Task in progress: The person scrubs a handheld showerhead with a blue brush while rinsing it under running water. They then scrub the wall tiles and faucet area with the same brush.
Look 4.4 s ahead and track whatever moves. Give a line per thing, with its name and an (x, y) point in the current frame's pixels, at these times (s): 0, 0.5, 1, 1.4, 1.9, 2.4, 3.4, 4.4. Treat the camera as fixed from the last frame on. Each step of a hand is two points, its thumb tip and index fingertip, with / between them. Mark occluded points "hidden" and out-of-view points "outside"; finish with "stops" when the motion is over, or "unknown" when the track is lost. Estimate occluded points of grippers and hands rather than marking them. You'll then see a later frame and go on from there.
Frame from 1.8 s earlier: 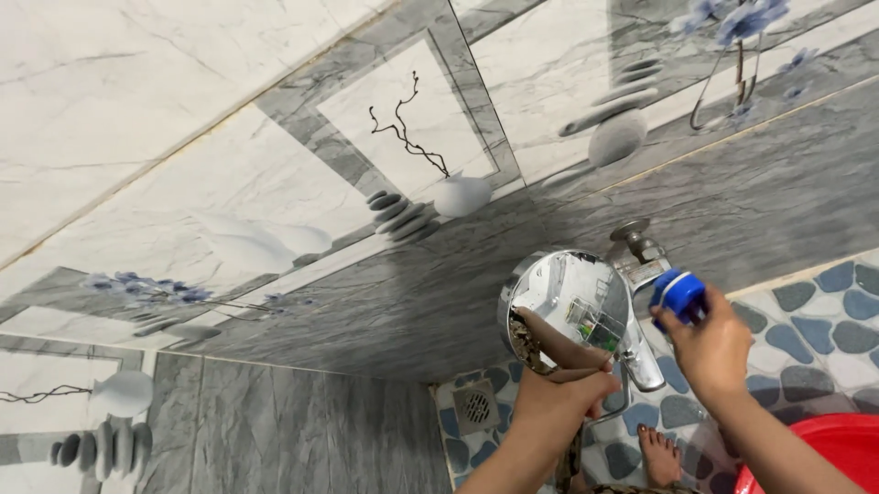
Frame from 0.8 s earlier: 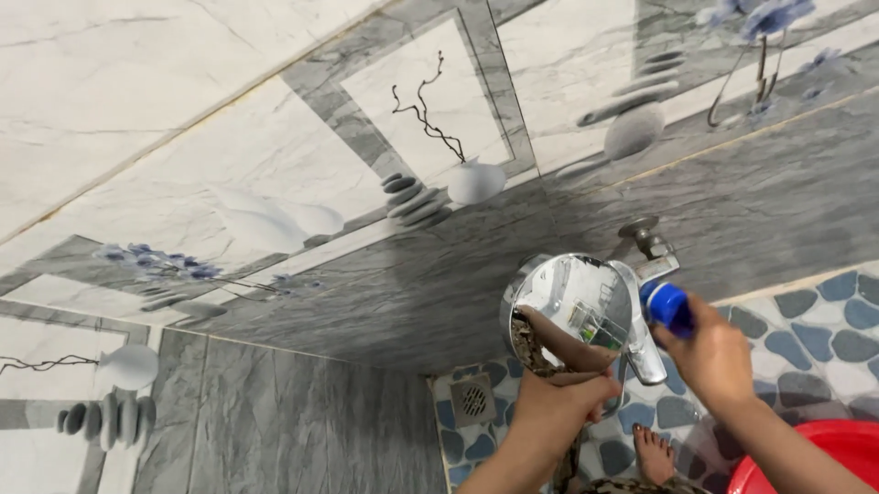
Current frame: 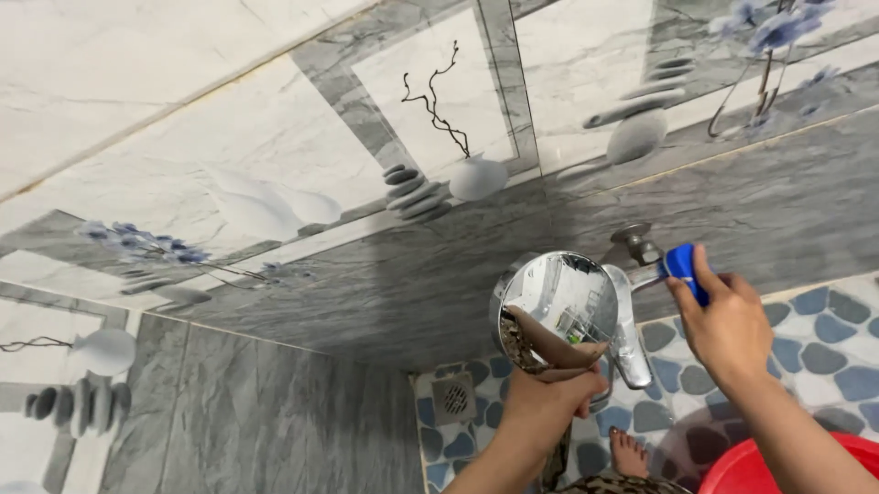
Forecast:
chrome handheld showerhead: (556, 317) (544, 308) (541, 303) (545, 303) (546, 308) (546, 305) (511, 307) (490, 304)
blue scrub brush: (687, 273) (670, 261) (681, 252) (668, 258) (639, 270) (651, 309) (609, 254) (572, 354)
left hand: (603, 379)/(606, 351) (594, 368)/(596, 331) (592, 362)/(595, 328) (595, 368)/(591, 363) (594, 369)/(591, 353) (595, 367)/(598, 338) (564, 357)/(537, 382) (511, 362)/(474, 369)
right hand: (673, 281)/(696, 247) (657, 273)/(671, 239) (662, 268)/(672, 234) (654, 275)/(661, 237) (633, 282)/(637, 251) (646, 287)/(643, 295) (564, 259)/(580, 253) (538, 360)/(573, 333)

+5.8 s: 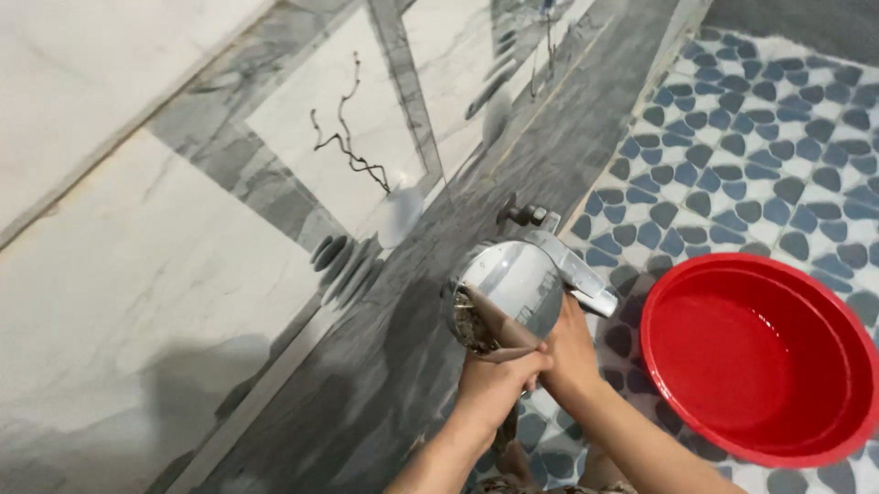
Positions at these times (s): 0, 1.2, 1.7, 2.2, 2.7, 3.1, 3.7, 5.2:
chrome handheld showerhead: (505, 301) (491, 313) (483, 320) (475, 317) (468, 317) (469, 323) (461, 322) (490, 288)
blue scrub brush: hidden hidden (552, 299) (544, 312) (535, 326) (537, 315) (532, 310) (547, 310)
left hand: (549, 358)/(537, 379) (534, 371)/(516, 394) (525, 379)/(512, 394) (515, 372)/(499, 395) (509, 376)/(491, 399) (511, 378)/(498, 401) (499, 381)/(476, 407) (529, 350)/(510, 373)
right hand: (524, 322)/(531, 302) (539, 344)/(551, 342) (548, 342)/(543, 293) (514, 351)/(524, 323) (516, 349)/(523, 316) (513, 336)/(530, 331) (517, 329)/(502, 342) (539, 295)/(483, 281)

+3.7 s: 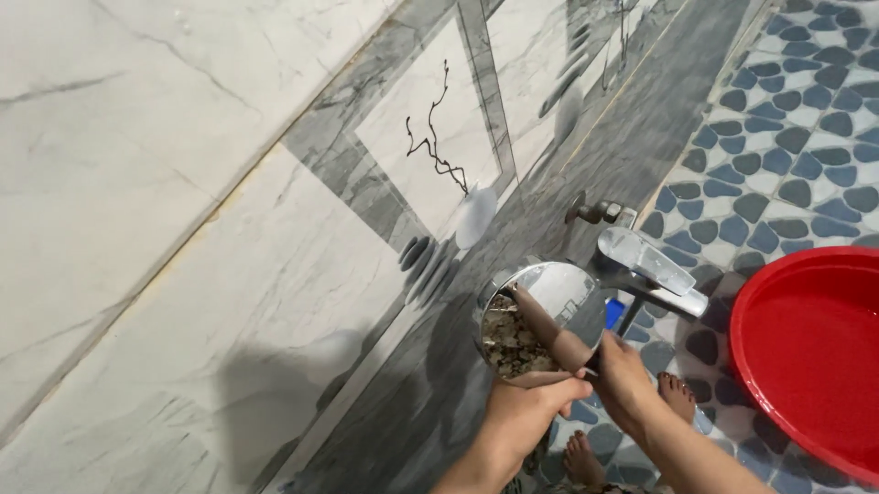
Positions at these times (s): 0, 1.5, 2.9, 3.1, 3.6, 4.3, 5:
chrome handheld showerhead: (541, 324) (572, 290) (584, 304) (589, 302) (596, 282) (586, 290) (563, 263)
left hand: (584, 386)/(562, 411) (616, 354)/(596, 377) (638, 369)/(628, 361) (648, 367)/(639, 355) (642, 347)/(623, 361) (635, 361)/(629, 351) (618, 338)/(604, 349)
right hand: (596, 334)/(580, 347) (620, 297)/(557, 283) (614, 295)/(608, 322) (616, 302)/(611, 323) (605, 304)/(603, 323) (615, 301)/(611, 317) (617, 298)/(589, 309)

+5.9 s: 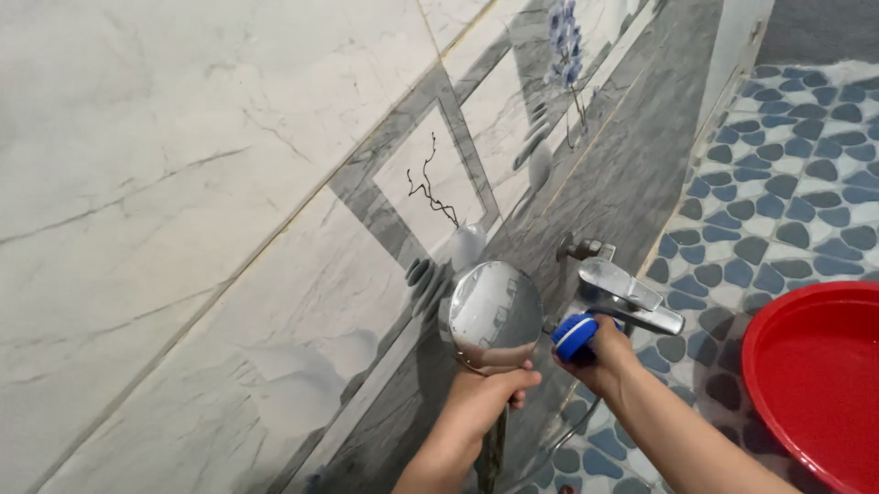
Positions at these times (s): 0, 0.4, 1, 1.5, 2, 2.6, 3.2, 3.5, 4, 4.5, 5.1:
chrome handheld showerhead: (493, 317) (516, 323) (507, 321) (512, 313) (529, 319) (530, 324) (524, 326) (525, 328) (525, 332) stops
blue scrub brush: (575, 338) (585, 347) (607, 330) (612, 344) (605, 325) (601, 334) (597, 326) (620, 334) (620, 339) (612, 323) (606, 332)
left hand: (536, 373)/(532, 369) (552, 384)/(546, 379) (545, 380)/(537, 373) (546, 372)/(540, 368) (557, 381)/(546, 378) (559, 382)/(551, 374) (554, 386)/(543, 383) (555, 388)/(546, 386) (556, 391)/(547, 385) (556, 393)/(549, 388) (558, 398)/(548, 393)
right hand: (593, 315)/(588, 321) (598, 325)/(599, 339) (585, 349)/(634, 315) (594, 364)/(633, 354) (587, 346)/(626, 334) (587, 355)/(617, 348) (583, 347)/(616, 340) (600, 354)/(643, 343) (600, 359)/(639, 352) (593, 349)/(630, 339) (591, 354)/(628, 344)

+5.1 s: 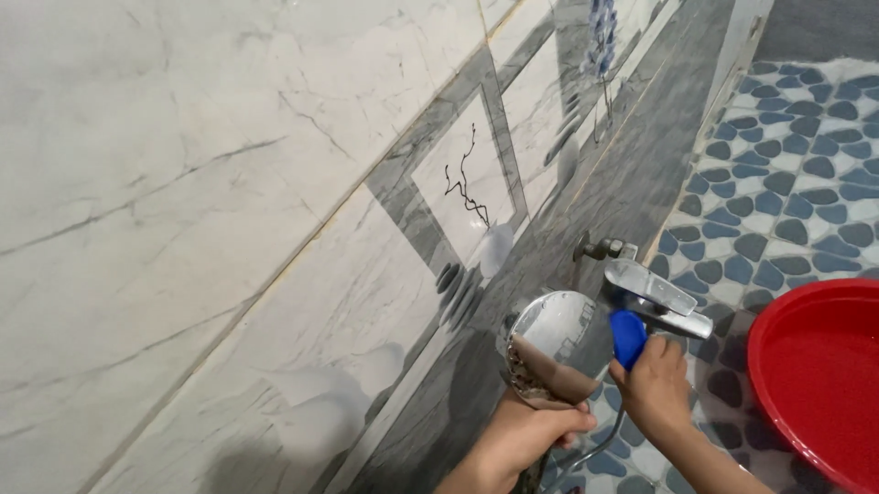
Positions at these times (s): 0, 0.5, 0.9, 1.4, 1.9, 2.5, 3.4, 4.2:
chrome handheld showerhead: (559, 350) (559, 347) (554, 353) (551, 356) (559, 358) (584, 360) (566, 365) (560, 357)
blue scrub brush: (628, 339) (630, 332) (633, 332) (705, 362) (752, 330) (728, 316) (604, 274) (548, 299)
left hand: (595, 417)/(584, 411) (594, 414)/(585, 410) (591, 419)/(578, 413) (587, 419)/(584, 410) (601, 420)/(589, 420) (630, 427)/(624, 421) (622, 421)/(615, 422) (584, 418)/(582, 420)
right hand: (613, 362)/(651, 351) (617, 359)/(652, 347) (614, 352)/(654, 346) (672, 370)/(718, 383) (723, 345)/(781, 335) (723, 333)/(735, 284) (611, 300)/(591, 255) (577, 315)/(567, 307)

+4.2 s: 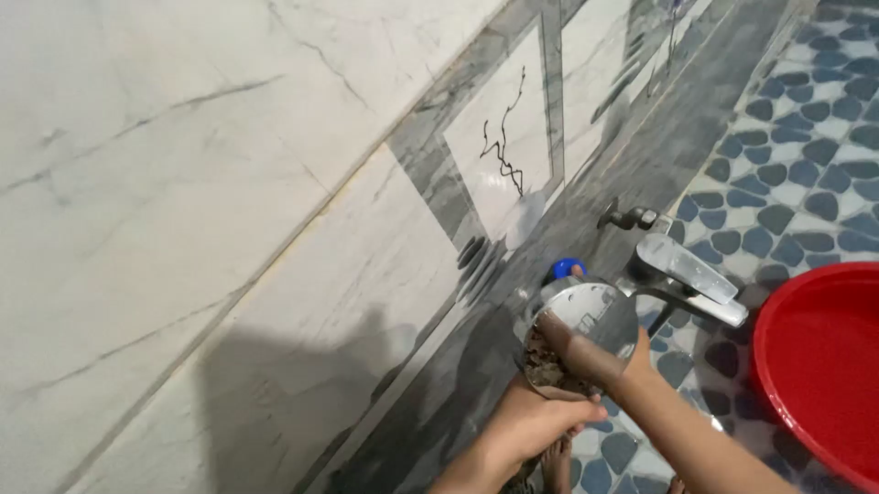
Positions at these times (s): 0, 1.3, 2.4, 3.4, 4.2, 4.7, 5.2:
chrome handheld showerhead: (578, 338) (677, 304) (669, 312) (675, 296) (693, 249) (780, 192) (740, 208)
blue scrub brush: (567, 270) (755, 272) (746, 271) (740, 264) (823, 323) (652, 226) (704, 218)
left hand: (598, 404)/(595, 405) (738, 358)/(720, 388) (733, 372)/(723, 366) (736, 354)/(725, 355) (762, 306)/(745, 309) (826, 233)/(776, 263) (811, 256)/(787, 278)
right hand: (598, 291)/(587, 281) (737, 258)/(739, 275) (729, 261)/(738, 276) (714, 256)/(702, 271) (821, 297)/(818, 299) (714, 186)/(686, 193) (731, 204)/(709, 216)

